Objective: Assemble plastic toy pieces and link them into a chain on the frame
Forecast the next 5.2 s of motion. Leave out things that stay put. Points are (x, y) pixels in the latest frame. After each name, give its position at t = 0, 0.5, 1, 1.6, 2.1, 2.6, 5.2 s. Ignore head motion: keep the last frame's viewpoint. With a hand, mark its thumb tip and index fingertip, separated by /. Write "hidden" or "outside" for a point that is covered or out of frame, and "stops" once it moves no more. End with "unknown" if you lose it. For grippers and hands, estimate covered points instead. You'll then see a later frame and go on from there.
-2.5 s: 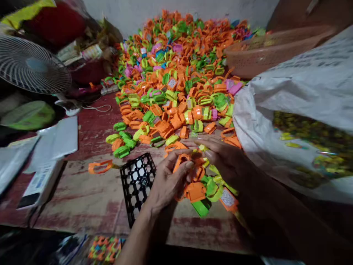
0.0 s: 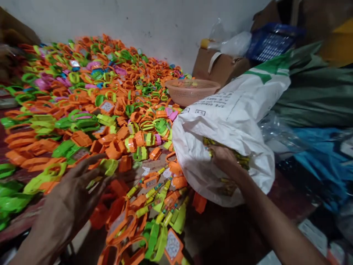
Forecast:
lime yellow toy watch: hidden (81, 207) (74, 243) (96, 235) (105, 234) (108, 233) hidden
yellow plastic stem: hidden hidden hidden (120, 208) (125, 211) (126, 215) hidden

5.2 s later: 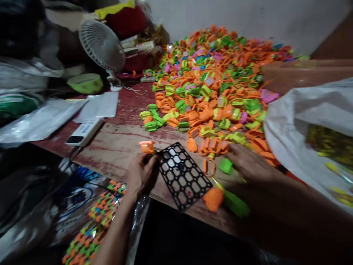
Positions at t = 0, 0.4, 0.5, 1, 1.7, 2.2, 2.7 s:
black plastic grid frame: (183, 177) (193, 179) (192, 180) (183, 181) (188, 185) (187, 185) (181, 180)
orange toy watch with yellow stem: (147, 147) (159, 154) (160, 155) (165, 153) (163, 158) (163, 157) (165, 157)
green toy watch with yellow stem: (226, 166) (240, 128) (208, 144) (181, 148) (173, 152) stops
left hand: (156, 155)/(158, 156) (164, 162)/(165, 163) (164, 162)/(165, 162) (165, 162)/(168, 161) (163, 161)/(168, 162) (164, 159)/(169, 164) (163, 159)/(170, 161)
right hand: (229, 162)/(222, 159) (215, 143)/(213, 140) (187, 150)/(188, 153) (172, 154)/(173, 156) (176, 155)/(172, 158) stops

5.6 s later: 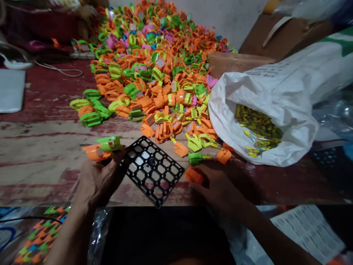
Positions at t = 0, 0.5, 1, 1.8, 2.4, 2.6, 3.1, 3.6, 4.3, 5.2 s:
orange toy watch: (194, 175) (197, 170) (209, 179) (209, 163) (201, 164) (201, 166) (203, 174) (203, 173) hidden (198, 155)
yellow plastic stem: hidden hidden hidden hidden hidden (222, 164) (213, 166) (214, 170) (230, 178) hidden
right hand: (190, 181)/(190, 171) (219, 170)/(213, 167) (211, 181)/(205, 180) unknown

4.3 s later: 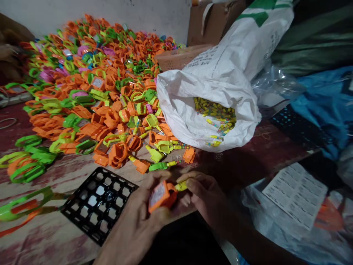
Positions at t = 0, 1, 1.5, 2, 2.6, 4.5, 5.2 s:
orange toy watch: hidden (144, 174) (158, 186) (133, 176) (129, 181) (140, 181) outside
orange toy watch: (189, 155) (188, 157) (175, 168) (158, 174) (155, 182) (158, 192) (109, 192)
yellow plastic stem: hidden hidden hidden hidden (162, 167) (169, 182) hidden
right hand: (183, 180)/(176, 186) (197, 156)/(188, 151) (177, 171)/(175, 175) (223, 127)/(219, 130) (163, 155)/(162, 152) (180, 180)/(170, 176) (115, 202)/(113, 207)

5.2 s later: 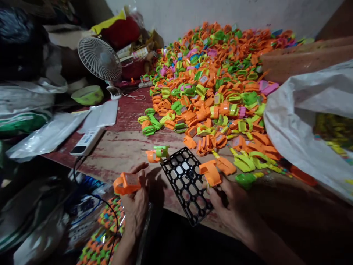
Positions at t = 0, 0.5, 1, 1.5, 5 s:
black plastic grid frame: (189, 184) (183, 185) (182, 187) (186, 190) (201, 206)
orange toy watch with yellow stem: (153, 156) (152, 156) (154, 157) hidden (158, 166)
green toy watch with yellow stem: (161, 151) (160, 151) (163, 153) (162, 152) (167, 161)
orange toy watch: (127, 184) (141, 150) (151, 142) stops
yellow plastic stem: hidden (140, 161) (146, 153) stops
orange toy watch: (210, 173) (185, 147) (180, 146) (175, 150) (179, 153)
left hand: (149, 171)/(147, 170) (145, 155)/(140, 150) (140, 154)/(130, 140) (170, 155)/(170, 139) (177, 167)/(178, 172)
right hand: (211, 184)/(207, 186) (182, 156)/(182, 158) (179, 153)/(177, 154) (180, 158)/(173, 154) unknown

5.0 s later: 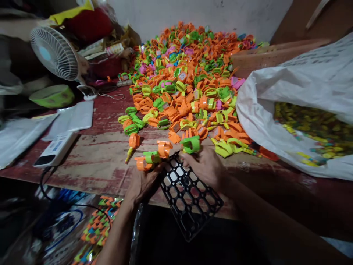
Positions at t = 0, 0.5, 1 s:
black plastic grid frame: (189, 195) (185, 197) (181, 199)
orange toy watch with yellow stem: (143, 163) (148, 164) (153, 164)
green toy watch with yellow stem: (152, 157) (157, 157) (162, 158)
green toy watch with yellow stem: hidden (192, 159) (180, 164)
orange toy watch: (164, 149) (168, 150) (172, 152)

